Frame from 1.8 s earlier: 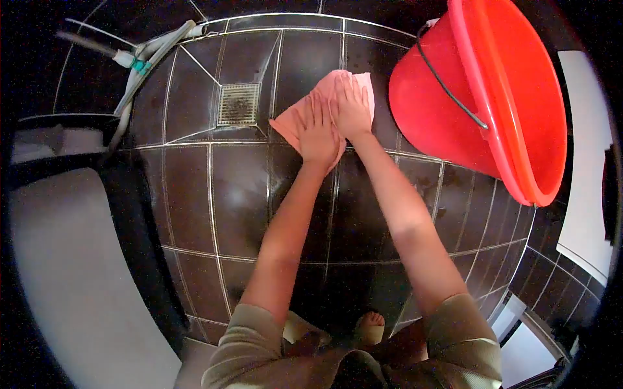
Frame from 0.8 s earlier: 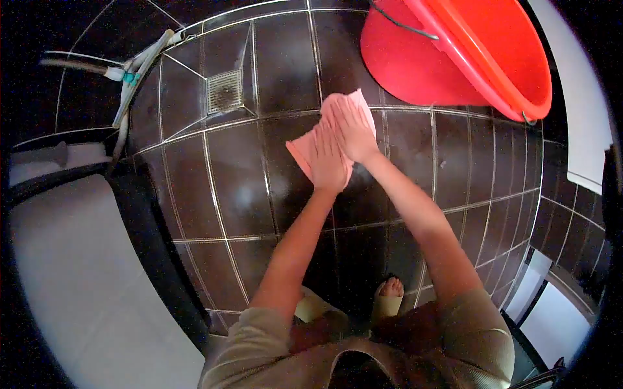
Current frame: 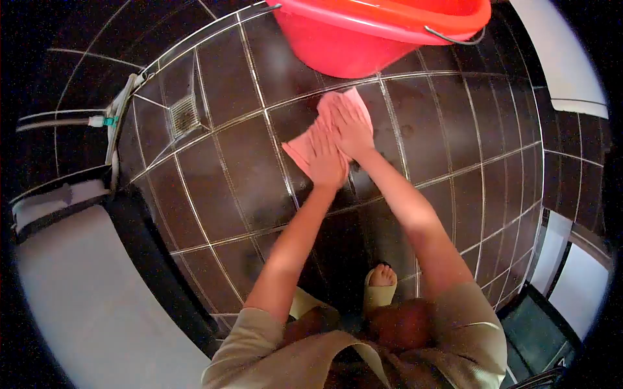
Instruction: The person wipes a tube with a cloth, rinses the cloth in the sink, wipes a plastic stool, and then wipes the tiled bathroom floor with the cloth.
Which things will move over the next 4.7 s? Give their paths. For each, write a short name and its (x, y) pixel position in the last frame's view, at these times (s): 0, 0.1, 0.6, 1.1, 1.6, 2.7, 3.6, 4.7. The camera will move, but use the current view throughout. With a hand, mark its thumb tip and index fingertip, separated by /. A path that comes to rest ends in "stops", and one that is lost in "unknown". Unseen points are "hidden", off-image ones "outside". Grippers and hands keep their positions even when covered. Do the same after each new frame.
pink cleaning cloth: (332, 136) (346, 156) (353, 141) (388, 163) (348, 176) (407, 225) (433, 161) (461, 170)
left hand: (340, 152)/(325, 128) (356, 172)/(343, 146) (367, 160)/(350, 133) (392, 183)/(390, 158) (342, 185)/(340, 161) (397, 236)/(417, 218) (424, 166)/(435, 147) (454, 176)/(463, 155)
right hand: (333, 125)/(333, 105) (348, 146)/(349, 126) (352, 135)/(353, 113) (395, 160)/(399, 140) (358, 171)/(366, 148) (411, 236)/(427, 221) (440, 164)/(450, 148) (468, 170)/(477, 158)

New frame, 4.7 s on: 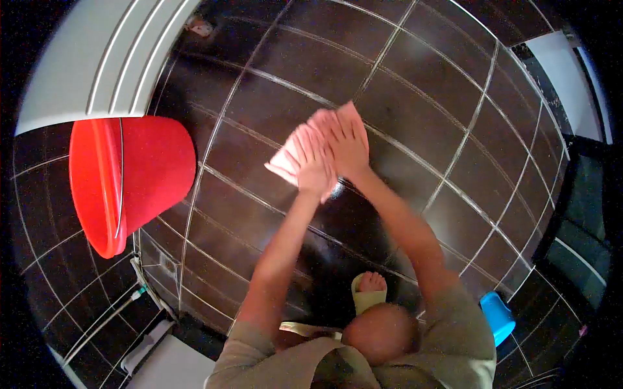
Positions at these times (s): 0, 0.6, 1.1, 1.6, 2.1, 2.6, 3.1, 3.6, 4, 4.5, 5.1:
pink cleaning cloth: (322, 151) (377, 209) (366, 199) (317, 108) (383, 107) (426, 159) (380, 244) (450, 222) (375, 254) (379, 283) (366, 290)
left hand: (328, 159)/(312, 135) (374, 226)/(379, 202) (359, 219)/(350, 194) (322, 114)/(299, 93) (379, 126)/(382, 97) (416, 174)/(430, 149) (360, 253)/(382, 244) (436, 226)/(457, 218) (359, 254)/(379, 254) (374, 287)/(389, 295) (357, 288)/(372, 294)
right hand: (327, 145)/(325, 123) (386, 210)/(390, 189) (367, 200)/(372, 175) (316, 104)/(310, 85) (389, 103)/(393, 82) (430, 161)/(445, 146) (377, 250)/(398, 246) (451, 226)/(468, 226) (374, 259)/(390, 263) (366, 282)/(381, 291) (365, 292)/(374, 305)

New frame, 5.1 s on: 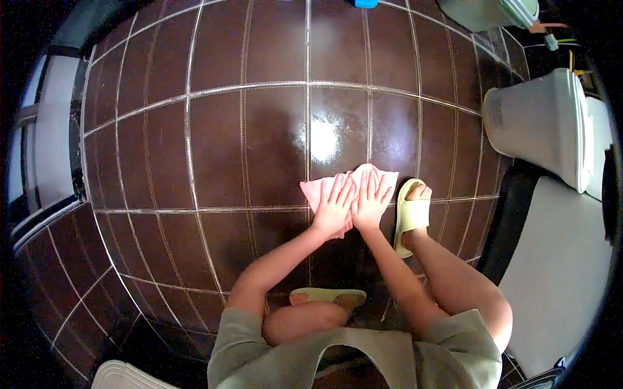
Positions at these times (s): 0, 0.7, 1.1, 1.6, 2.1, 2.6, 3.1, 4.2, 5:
pink cleaning cloth: (349, 197) (255, 145) (335, 152) (288, 92) (350, 107) (322, 94) (229, 130) (171, 142) (195, 143)
left hand: (350, 209)/(353, 185) (263, 161)/(242, 147) (353, 172)/(335, 149) (299, 112)/(275, 94) (360, 133)/(341, 106) (324, 103)/(310, 80) (236, 148)/(221, 122) (179, 146)/(157, 136) (212, 156)/(188, 142)
right hand: (352, 196)/(366, 173) (258, 143)/(242, 122) (344, 154)/(327, 130) (286, 91)/(277, 67) (352, 102)/(341, 78) (322, 97)/(316, 72) (233, 133)/(217, 111) (178, 146)/(164, 131) (206, 152)/(188, 135)

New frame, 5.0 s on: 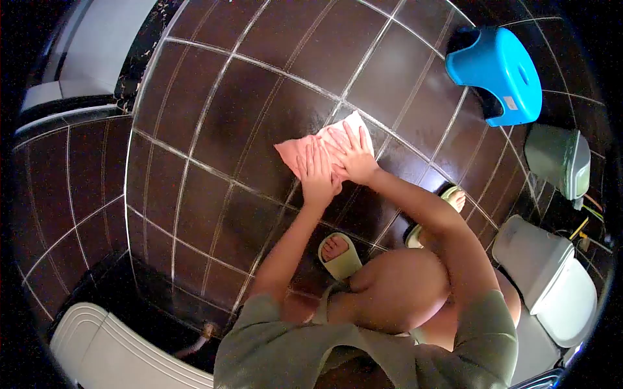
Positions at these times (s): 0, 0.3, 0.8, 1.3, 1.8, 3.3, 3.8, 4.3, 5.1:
pink cleaning cloth: (326, 152) (333, 148) (410, 137) (329, 115) (416, 123) (315, 115) (341, 145) (334, 140) (401, 67)
left hand: (335, 173)/(320, 146) (341, 166)/(331, 140) (411, 154)/(416, 128) (328, 129)/(320, 104) (421, 140)/(427, 115) (325, 132)/(309, 113) (350, 161)/(340, 140) (339, 159)/(332, 137) (407, 87)/(406, 64)
right hand: (333, 166)/(325, 141) (341, 162)/(336, 138) (409, 149)/(419, 130) (330, 119)/(328, 96) (416, 138)/(424, 120) (317, 122)/(306, 98) (349, 151)/(346, 127) (337, 145)/(332, 118) (412, 65)/(418, 45)

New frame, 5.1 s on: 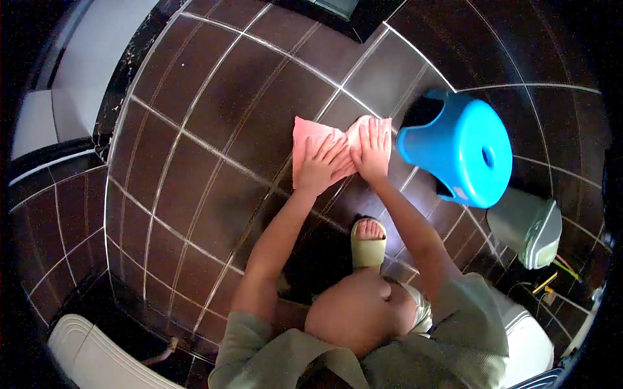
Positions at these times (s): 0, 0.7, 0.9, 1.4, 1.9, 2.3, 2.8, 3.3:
pink cleaning cloth: (340, 150) (287, 148) (339, 115) (365, 63) (316, 102) (302, 166) (241, 154) (253, 197)
left hand: (344, 171)/(346, 146) (303, 158)/(283, 149) (347, 126)/(338, 110) (368, 74)/(366, 55) (320, 116)/(305, 100) (310, 178)/(293, 165) (251, 160)/(234, 152) (267, 200)/(254, 192)
right hand: (353, 147)/(364, 123) (287, 132)/(281, 116) (343, 110)/(352, 87) (377, 53)/(389, 39) (324, 92)/(328, 69) (307, 161)/(301, 138) (231, 154)/(227, 148) (252, 185)/(240, 169)

